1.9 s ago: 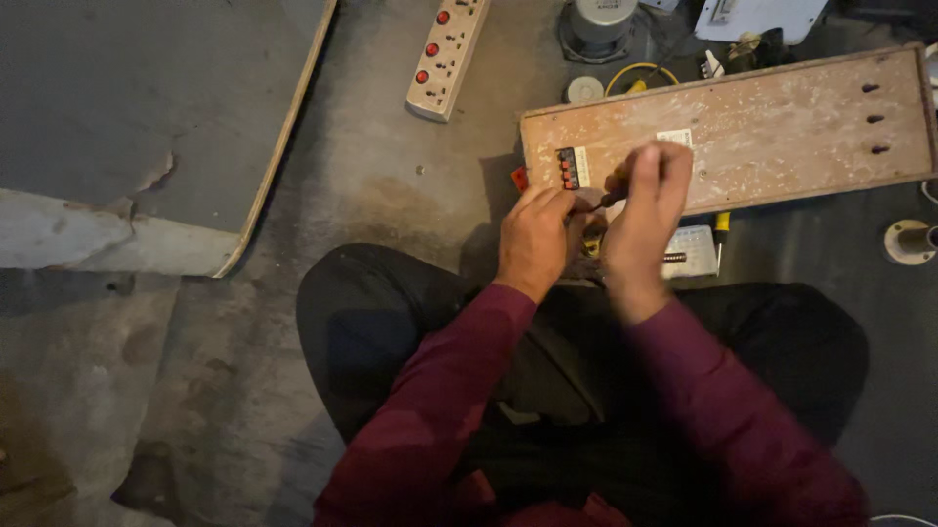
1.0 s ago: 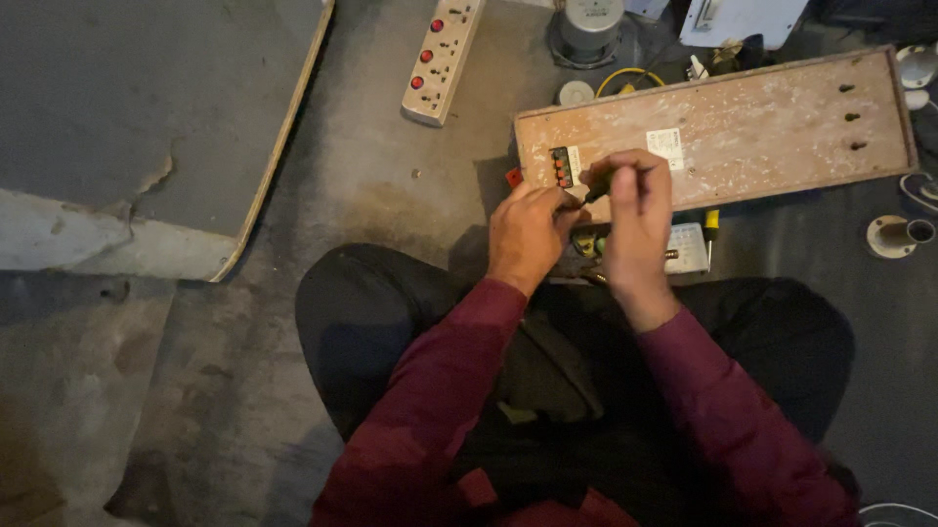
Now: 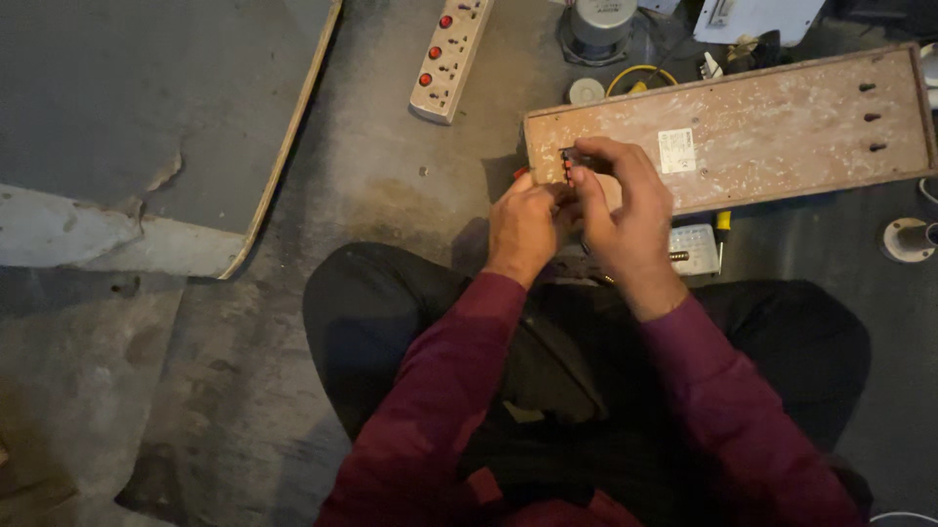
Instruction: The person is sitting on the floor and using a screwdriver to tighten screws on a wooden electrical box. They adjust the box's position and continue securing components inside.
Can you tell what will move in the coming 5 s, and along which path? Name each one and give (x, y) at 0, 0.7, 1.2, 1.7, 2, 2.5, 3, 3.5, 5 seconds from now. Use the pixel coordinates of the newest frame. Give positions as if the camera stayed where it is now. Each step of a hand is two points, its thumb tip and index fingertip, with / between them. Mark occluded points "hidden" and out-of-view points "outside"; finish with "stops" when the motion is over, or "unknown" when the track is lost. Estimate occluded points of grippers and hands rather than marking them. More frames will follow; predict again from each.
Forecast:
green-handled screwdriver: (583, 170) (595, 177) (609, 183) (600, 187) (600, 189) (605, 195) (601, 192) (595, 190) hidden
right hand: (580, 171)/(586, 149) (595, 189)/(595, 156) (599, 182)/(614, 154) (598, 195)/(585, 159) (593, 200)/(596, 169) (587, 203)/(615, 186) (585, 204)/(598, 182) (583, 199)/(590, 183) (622, 168)/(618, 205)

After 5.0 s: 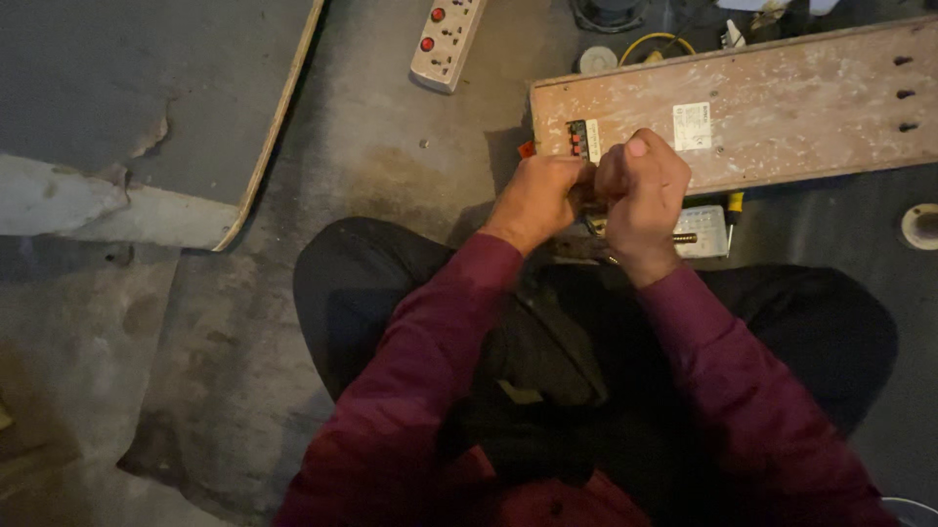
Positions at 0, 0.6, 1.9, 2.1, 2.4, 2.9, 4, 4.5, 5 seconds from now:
right hand: (639, 137)/(632, 178) (626, 141)/(633, 178) (614, 135)/(623, 187) (622, 137)/(611, 189) (639, 108)/(630, 158) (655, 93)/(628, 146) (595, 131)/(605, 181) (614, 115)/(609, 158) (626, 108)/(623, 151)

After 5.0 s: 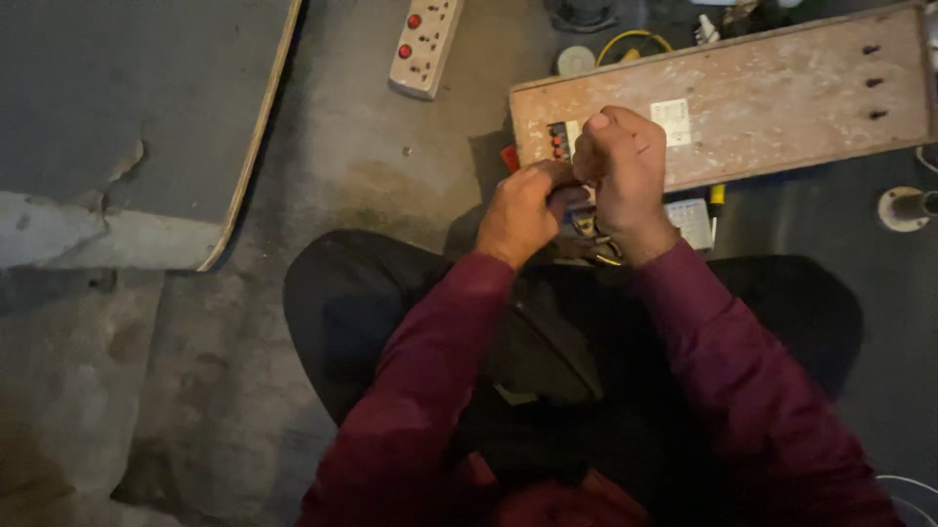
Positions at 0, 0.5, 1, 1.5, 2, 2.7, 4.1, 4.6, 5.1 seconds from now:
green-handled screwdriver: hidden (621, 158) (647, 154) (665, 152) (657, 156) (659, 154) (594, 159) (589, 160) (592, 151)
right hand: (602, 118)/(602, 160) (628, 148)/(622, 134) (669, 137)/(669, 129) (711, 133)/(703, 117) (708, 141)/(717, 110) (708, 140)/(736, 99) (575, 170)/(584, 138) (589, 172)/(580, 143) (584, 123)/(570, 137)

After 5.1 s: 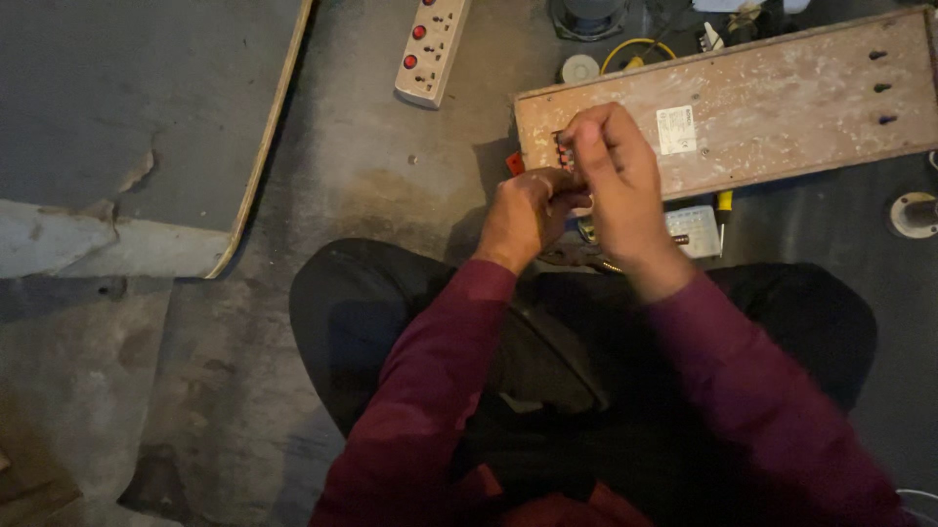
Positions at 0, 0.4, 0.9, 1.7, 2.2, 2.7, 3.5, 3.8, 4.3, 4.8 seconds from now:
green-handled screwdriver: (596, 157) (599, 149) (601, 140) hidden hidden hidden (622, 165) (618, 169) (632, 165) (633, 170)
left hand: (580, 194)/(582, 181) (572, 193)/(579, 188) (570, 193)/(575, 181) (561, 194)/(561, 187) (573, 196)/(569, 184) (574, 197)/(576, 185) (565, 198)/(580, 184) (578, 197)/(582, 180) (560, 177)/(568, 166) (562, 213)/(574, 174)
right hand: (588, 129)/(574, 143) (576, 140)/(588, 183) (580, 137)/(584, 138) (548, 126)/(566, 155) (570, 133)/(583, 166) (609, 118)/(605, 138) (624, 150)/(623, 135) (611, 160)/(608, 152) (654, 146)/(663, 130) (648, 152)/(662, 133)

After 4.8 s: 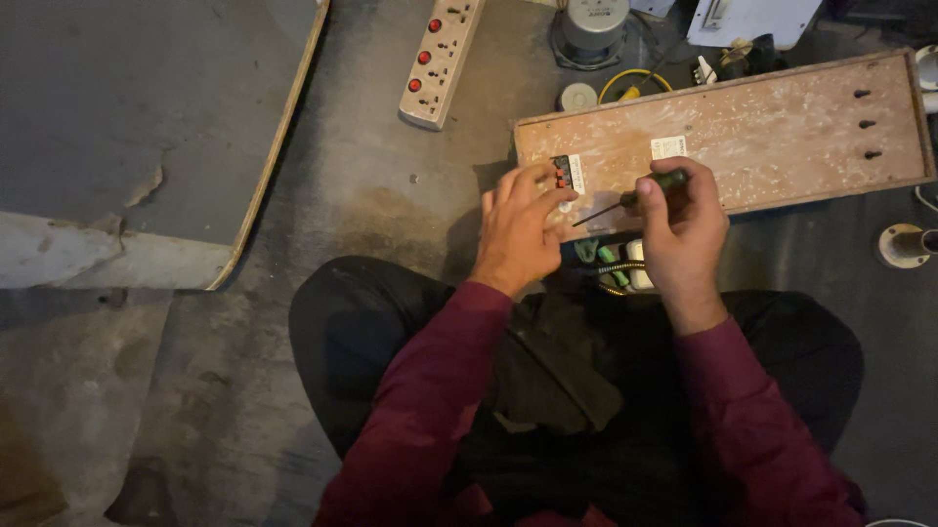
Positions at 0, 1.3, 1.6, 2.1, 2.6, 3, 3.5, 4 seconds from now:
green-handled screwdriver: (630, 198) (632, 197) (631, 198) (624, 155) (602, 96) (596, 88) (584, 85) (570, 77)
left hand: (561, 235)/(573, 198) (574, 247)/(571, 184) (573, 246)/(572, 182) (558, 194)/(554, 155) (548, 142)/(550, 108) (546, 141)/(548, 112) (539, 135)/(551, 115) (541, 119)/(548, 98)
right hand: (645, 181)/(658, 164) (633, 181)/(660, 173) (631, 182)/(652, 177) (627, 144)/(649, 133) (602, 87)/(623, 77) (593, 77)/(615, 64) (570, 79)/(594, 60) (559, 87)/(569, 64)

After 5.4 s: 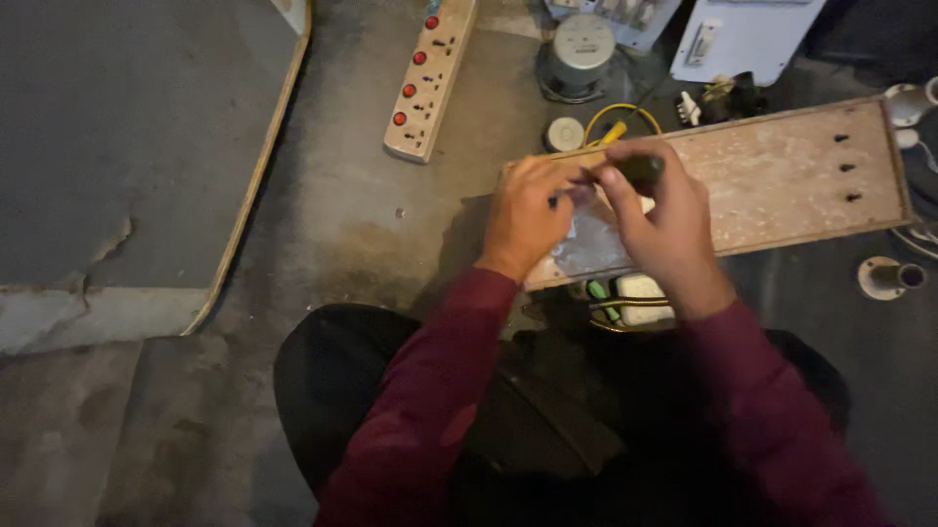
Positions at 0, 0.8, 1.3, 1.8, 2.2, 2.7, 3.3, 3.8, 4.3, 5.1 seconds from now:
wooden speaker box: (708, 192) (702, 197) (658, 220) stops
green-handled screwdriver: (623, 173) (663, 239) (684, 237) (683, 214) (672, 209) (676, 187) (658, 204) (645, 217) stops
left hand: (566, 194)/(583, 174) (592, 272)/(594, 261) (574, 251)/(570, 231) (624, 216)/(629, 204) (621, 212)/(631, 195) (629, 231)/(637, 225) (630, 246)/(624, 239) (613, 237)/(621, 229) (611, 253)/(628, 243) (609, 247)/(628, 239)
right hand: (608, 169)/(615, 148) (680, 229)/(668, 223) (690, 225)/(690, 220) (674, 207)/(693, 201) (655, 203)/(677, 197) (679, 183)/(693, 153) (658, 183)/(663, 219) (695, 170)/(671, 194) (676, 178)/(673, 229) (662, 220)/(658, 197)

